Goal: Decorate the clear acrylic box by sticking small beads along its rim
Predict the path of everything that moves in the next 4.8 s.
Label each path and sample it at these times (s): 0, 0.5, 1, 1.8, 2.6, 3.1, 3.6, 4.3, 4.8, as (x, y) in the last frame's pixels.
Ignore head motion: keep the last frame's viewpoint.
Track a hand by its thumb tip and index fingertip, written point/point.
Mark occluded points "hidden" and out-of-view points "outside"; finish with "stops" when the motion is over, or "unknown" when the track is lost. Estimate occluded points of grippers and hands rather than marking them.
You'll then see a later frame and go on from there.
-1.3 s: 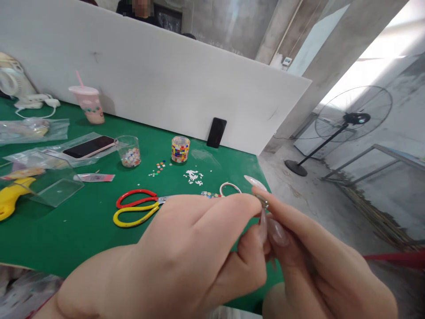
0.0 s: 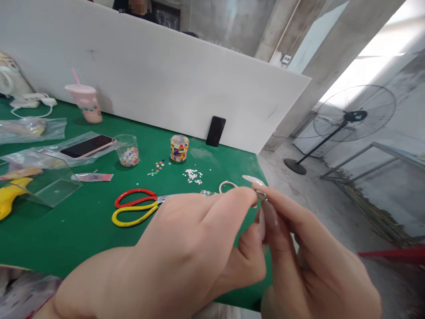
small green mosaic bead: (261, 195) (257, 188) (254, 187) (254, 188) (256, 188) (259, 186) (258, 190) (254, 190) (253, 188)
left hand: (235, 209)/(239, 230) (222, 201)/(240, 209) (225, 204)/(229, 224) (239, 199)/(240, 216) (237, 204)/(235, 226) (243, 201)/(247, 223) (237, 204)/(249, 210) (231, 207)/(239, 231) (232, 204)/(239, 223)
right hand: (262, 220)/(247, 183) (260, 216)/(256, 176) (264, 212)/(252, 178) (268, 217)/(256, 180) (262, 213)/(256, 178) (271, 210)/(255, 173) (271, 216)/(251, 179) (262, 211)/(244, 184) (261, 212)/(242, 190)

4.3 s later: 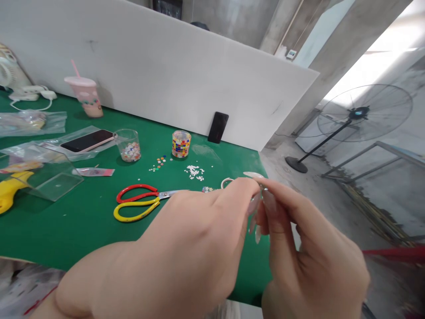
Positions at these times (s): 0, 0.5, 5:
small green mosaic bead: (262, 188) (260, 185) (298, 214)
left hand: (238, 206)/(245, 231) (239, 202)/(245, 221) (274, 213)/(285, 202)

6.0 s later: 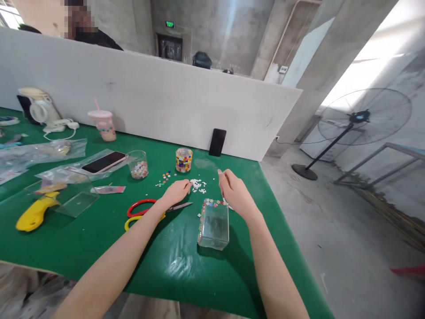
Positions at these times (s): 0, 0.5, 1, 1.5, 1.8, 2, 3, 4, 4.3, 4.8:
white tape roll: (226, 200) (226, 200) (226, 200) (226, 200) (226, 200) (226, 200) (226, 200) (235, 205) (240, 206) (244, 185)
right hand: (218, 172)/(222, 187) (212, 180)/(215, 183) (203, 179)/(205, 181) (156, 150)/(160, 150) (130, 146)/(134, 144) (141, 148)/(145, 149) (242, 188)/(242, 187) (227, 202)/(229, 197) (224, 202)/(227, 197) (231, 182)/(228, 185)

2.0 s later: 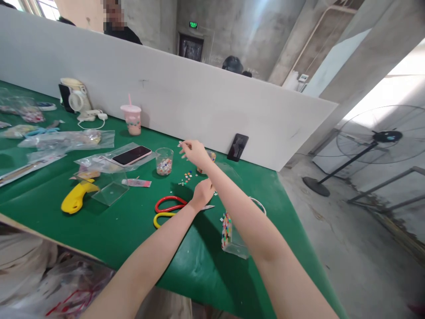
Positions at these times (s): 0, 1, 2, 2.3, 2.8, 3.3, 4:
white tape roll: (257, 207) (257, 207) (263, 213) (269, 215) (298, 199) hidden hidden
left hand: (218, 186)/(216, 180) (190, 180)/(184, 176) (194, 176)/(191, 172) (209, 169)/(206, 167) (284, 174)/(271, 191) (298, 177)/(314, 180) (300, 180)/(326, 178)
right hand: (177, 145)/(178, 146) (268, 197)/(266, 195) (249, 208)/(250, 204) (246, 208)/(249, 204) (267, 191)/(261, 193) (322, 229)/(316, 223) (395, 246)/(358, 237)

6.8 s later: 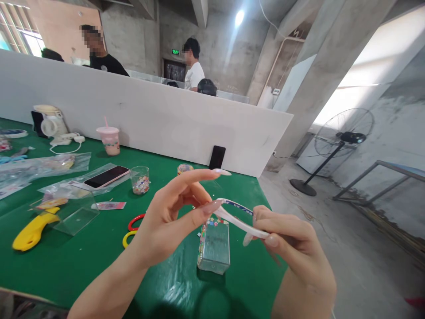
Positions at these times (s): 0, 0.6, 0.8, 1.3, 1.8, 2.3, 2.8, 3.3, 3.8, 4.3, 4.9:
white tape roll: hidden hidden (234, 224) (260, 189) (231, 218) stops
small dark red mosaic bead: hidden hidden hidden hidden hidden hidden hidden (244, 222) (241, 223) (242, 227) (237, 232)
small piece of white tape: hidden hidden hidden hidden hidden hidden (230, 212) (240, 211) (236, 213) (238, 217) (238, 224)
left hand: (216, 205)/(224, 181) (208, 190)/(217, 178) (218, 187)/(215, 174) (188, 167)/(189, 156) (217, 200)/(225, 190) (223, 212)/(221, 193) (185, 186)/(196, 209) (229, 236)/(241, 239) (221, 234)/(231, 256) (226, 234)/(235, 254) (233, 234)/(230, 250)
right hand: (266, 237)/(247, 243) (249, 260)/(231, 254) (235, 262)/(219, 251) (246, 197)/(244, 204) (221, 198)/(216, 192) (228, 226)/(220, 209) (237, 206)/(230, 212) (247, 224)/(243, 223) (242, 222)/(238, 223) (246, 228)/(238, 233) (241, 227)/(235, 231)

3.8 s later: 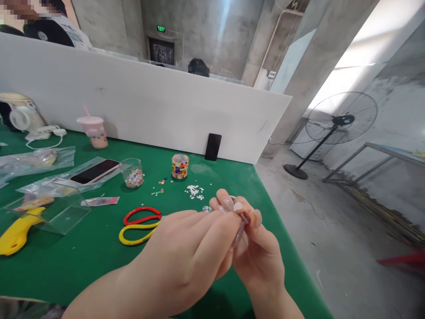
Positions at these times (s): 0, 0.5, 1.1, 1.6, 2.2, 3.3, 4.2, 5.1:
small dark red mosaic bead: (244, 217) (246, 221) (240, 228) hidden hidden (245, 280) (248, 274) (255, 270)
small piece of white tape: (238, 206) (240, 211) (241, 219) hidden hidden hidden hidden hidden
left hand: (221, 230)/(233, 254) (227, 231)/(238, 252) (235, 229)/(232, 248) (241, 234)/(236, 259) (247, 237)/(226, 266) (262, 316)/outside (251, 305)/outside (246, 286)/(215, 308)
right hand: (246, 217)/(241, 218) (251, 224)/(241, 228) (245, 223)/(238, 229) (251, 232)/(237, 210) (235, 250)/(224, 236) (244, 297)/(225, 272) (244, 281)/(229, 266) (244, 269)/(230, 268)

